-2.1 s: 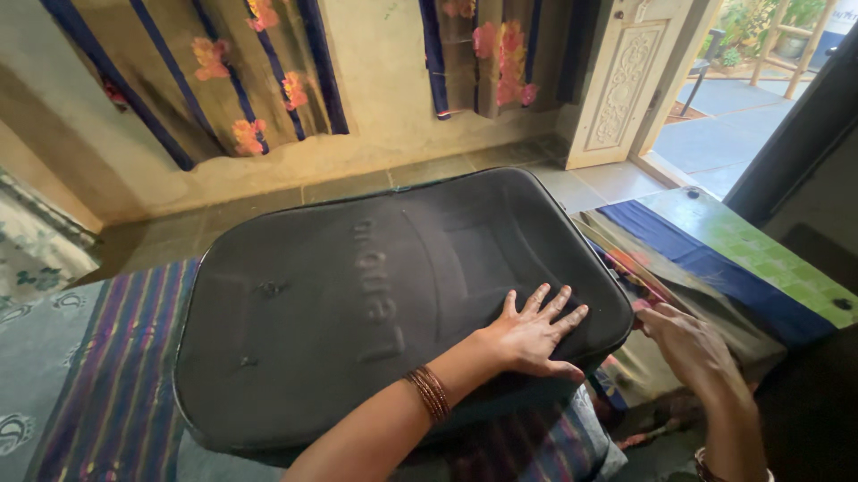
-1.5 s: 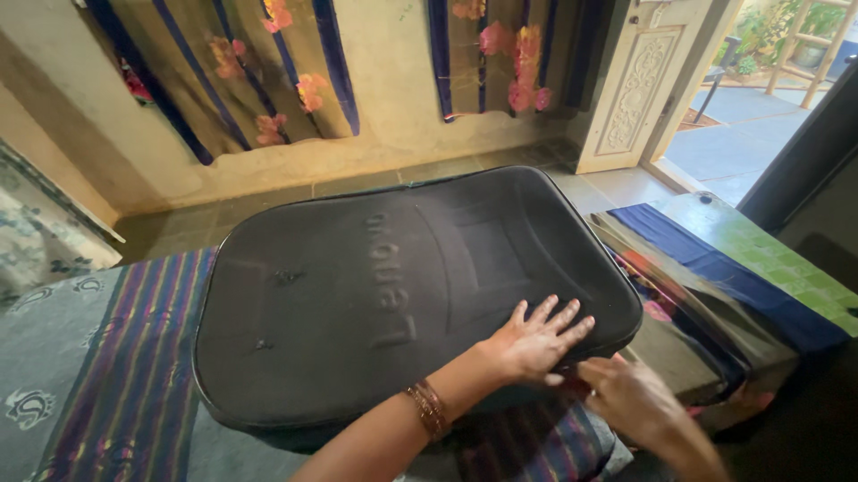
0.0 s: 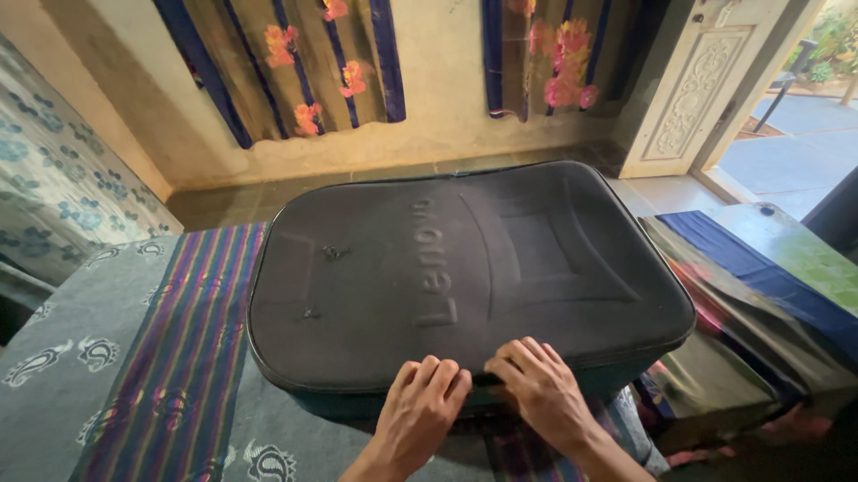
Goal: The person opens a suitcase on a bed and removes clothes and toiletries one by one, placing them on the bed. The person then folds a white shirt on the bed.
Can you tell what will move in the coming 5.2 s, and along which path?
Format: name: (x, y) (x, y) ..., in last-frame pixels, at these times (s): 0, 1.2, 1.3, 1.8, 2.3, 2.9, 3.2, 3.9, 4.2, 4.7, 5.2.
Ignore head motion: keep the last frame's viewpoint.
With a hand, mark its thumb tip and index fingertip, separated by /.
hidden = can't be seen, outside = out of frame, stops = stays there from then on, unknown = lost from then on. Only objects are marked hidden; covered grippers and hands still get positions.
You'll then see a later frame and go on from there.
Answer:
left hand: (454, 396)/(463, 371) (395, 417)/(389, 408) (369, 423)/(360, 412) (266, 406)/(252, 404) (246, 391)/(232, 397) (230, 289)/(222, 288) (238, 267)/(231, 262) (278, 199)/(277, 203) (299, 187)/(298, 189) (340, 180)/(340, 181) (339, 212)/(341, 181)
right hand: (498, 388)/(490, 367) (471, 399)/(471, 386) (468, 397)/(471, 385) (473, 393)/(473, 389) (470, 394)/(472, 386) (467, 396)/(474, 388) (466, 397)/(472, 390) (468, 391)/(484, 391) (469, 385)/(483, 391) (469, 389)/(481, 388) (471, 394)/(479, 390)

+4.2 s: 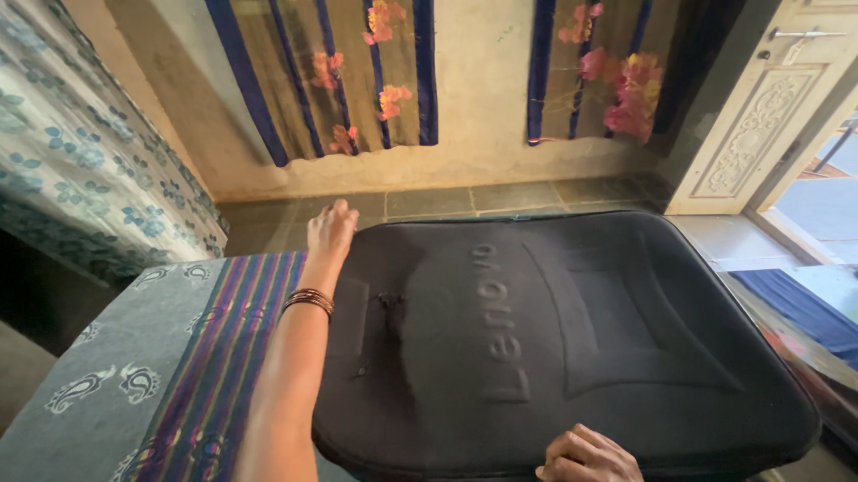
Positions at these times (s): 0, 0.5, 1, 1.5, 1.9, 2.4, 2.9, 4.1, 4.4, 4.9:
dark Lenovo suitcase: (536, 348) (543, 352) (554, 387) (538, 385) (555, 452) hidden outside (524, 282) (519, 287) (525, 352)
left hand: (349, 220)/(349, 223) (390, 214)/(390, 214) (389, 249)/(393, 217) (280, 326)/(309, 289) (305, 328)/(321, 302) (287, 243)/(295, 233) (287, 192)/(281, 185) (373, 213)/(324, 181) (368, 219)/(330, 180) (370, 244)/(370, 232)
right hand: (534, 470)/(551, 478) (535, 475)/(549, 476) outside/(547, 478) (536, 475)/(542, 469) (565, 419)/(573, 414) (712, 333)/(747, 321) (741, 307)/(750, 300) (604, 218)/(621, 194) (625, 234)/(634, 209) (623, 244)/(628, 217)

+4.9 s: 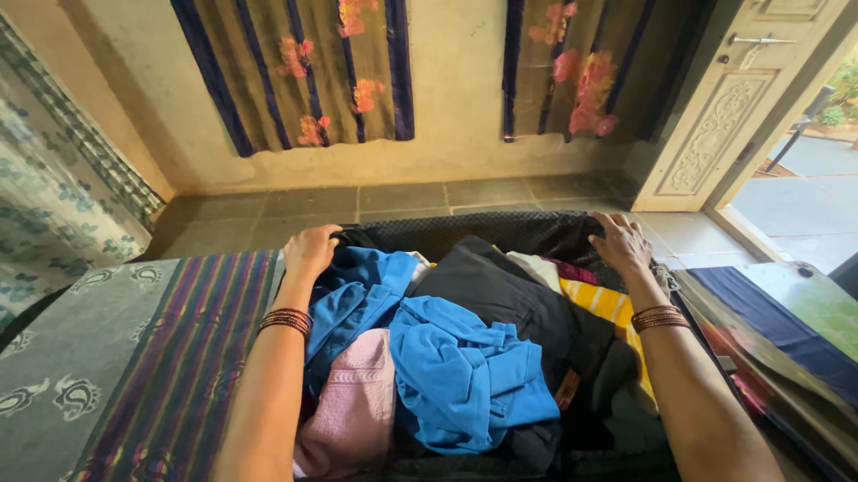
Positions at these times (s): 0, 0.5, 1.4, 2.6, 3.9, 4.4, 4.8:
dark Lenovo suitcase: (476, 348) (487, 381) stops
blue garment: (432, 351) (432, 351) (461, 292) (285, 325) (54, 467) outside outside
pink towel: (353, 404) (353, 404) (353, 404) (353, 404) (382, 402) (183, 378) outside
left hand: (337, 239)/(337, 227) (348, 273)/(342, 235) (361, 325)/(357, 286) (332, 297)/(251, 222) (165, 376)/(153, 338) (228, 298)/(200, 246) (63, 382)/(71, 358)
right hand: (589, 239)/(595, 212) (584, 264)/(583, 236) (555, 239)/(549, 213) (353, 286)/(343, 219) (437, 325)/(389, 312) (354, 295)/(337, 255) (379, 335)/(365, 310)

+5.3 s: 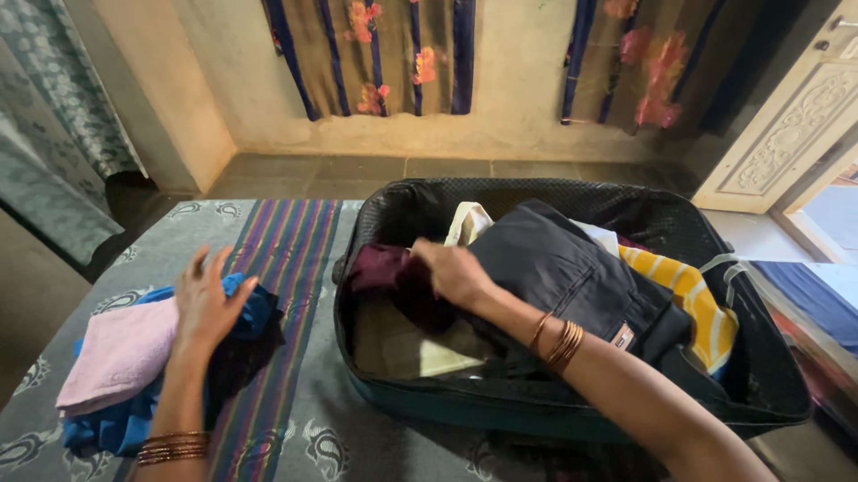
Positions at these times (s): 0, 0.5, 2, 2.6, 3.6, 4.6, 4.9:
maroon garment: (399, 281) (401, 224) (210, 281) (210, 281) hidden hidden hidden
black trousers: (563, 285) (563, 285) (562, 285) (478, 236) (164, 280) (206, 260) (206, 260)
dark grey garment: hidden hidden hidden (580, 348) (580, 348) (541, 303) (511, 277)
left hand: (255, 281)/(227, 245) (405, 243)/(380, 196) (449, 288)/(432, 225) (386, 196)/(380, 159) (197, 309)/(188, 282) (516, 297)/(492, 230) (451, 225)/(441, 187)
right hand: (434, 269)/(415, 256) (437, 189)/(422, 170) (534, 255)/(529, 222) (543, 190)/(543, 167) (515, 284)/(501, 257) (544, 265)/(523, 241) (542, 225)/(548, 190)

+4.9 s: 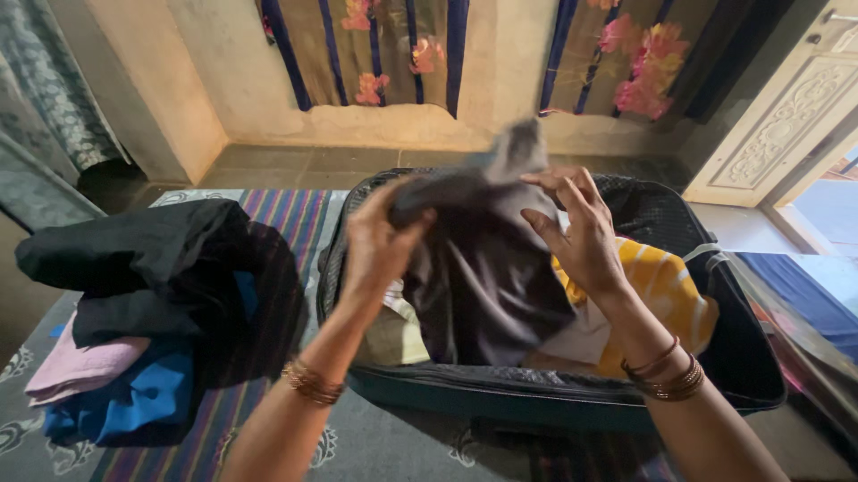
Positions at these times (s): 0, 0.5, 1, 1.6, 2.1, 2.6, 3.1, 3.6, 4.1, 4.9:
dark grey garment: (480, 261) (115, 113) (105, 297) (107, 312) (137, 347) stops
cream buttoned shirt: (395, 321) (395, 321) (395, 321) (443, 280) (440, 258) (416, 193) (117, 151) (104, 281) (94, 293) (52, 304)
pale peach folded cloth: hidden hidden hidden hidden (387, 312) (387, 312) (387, 312) (387, 312) (387, 312) (426, 261)
left hand: (432, 214)/(422, 176) (92, 147)/(22, 107) (167, 293)/(133, 255) (198, 281)/(165, 248) (348, 261)/(346, 208) (367, 159)/(351, 133) outside (23, 339)/(12, 337) (123, 285)/(104, 261) (314, 277)/(299, 219)
right hand: (522, 214)/(528, 179) (518, 224)/(520, 197) (462, 317)/(442, 265) (395, 354)/(388, 348) (468, 224)/(446, 205) (477, 214)/(477, 147) (441, 284)/(429, 227) (455, 293)/(442, 260) (443, 338)/(420, 298) (480, 243)/(475, 235)

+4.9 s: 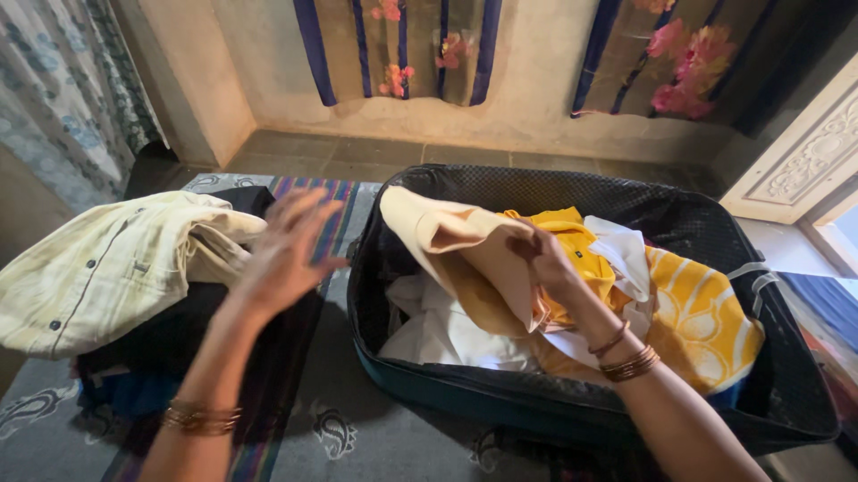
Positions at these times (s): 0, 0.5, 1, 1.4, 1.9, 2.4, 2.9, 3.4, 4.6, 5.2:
pale peach folded cloth: (466, 257) (525, 161) (336, 127) (240, 204) (216, 188) (211, 194) (226, 191) stops
tan and yellow clothes bundle: (563, 261) (563, 261) (563, 261) (563, 261) (563, 261) (563, 261) (537, 276) (578, 196) (168, 254) (181, 254)
left hand: (344, 264)/(335, 204) (429, 247)/(371, 168) (251, 148)/(195, 104) (243, 218)/(204, 178) (225, 219)/(202, 212) (232, 213)/(218, 206) (385, 200)/(376, 187) (538, 269)/(520, 168) (118, 223)/(122, 205) (168, 248)/(163, 198)
right hand: (510, 242)/(506, 233) (593, 194)/(579, 172) (454, 159)/(441, 143) (459, 218)/(448, 207) (510, 243)/(498, 240) (538, 238)/(532, 230) (536, 273)/(528, 265) (580, 193)/(572, 169) (478, 270)/(471, 255) (549, 287)/(540, 263)

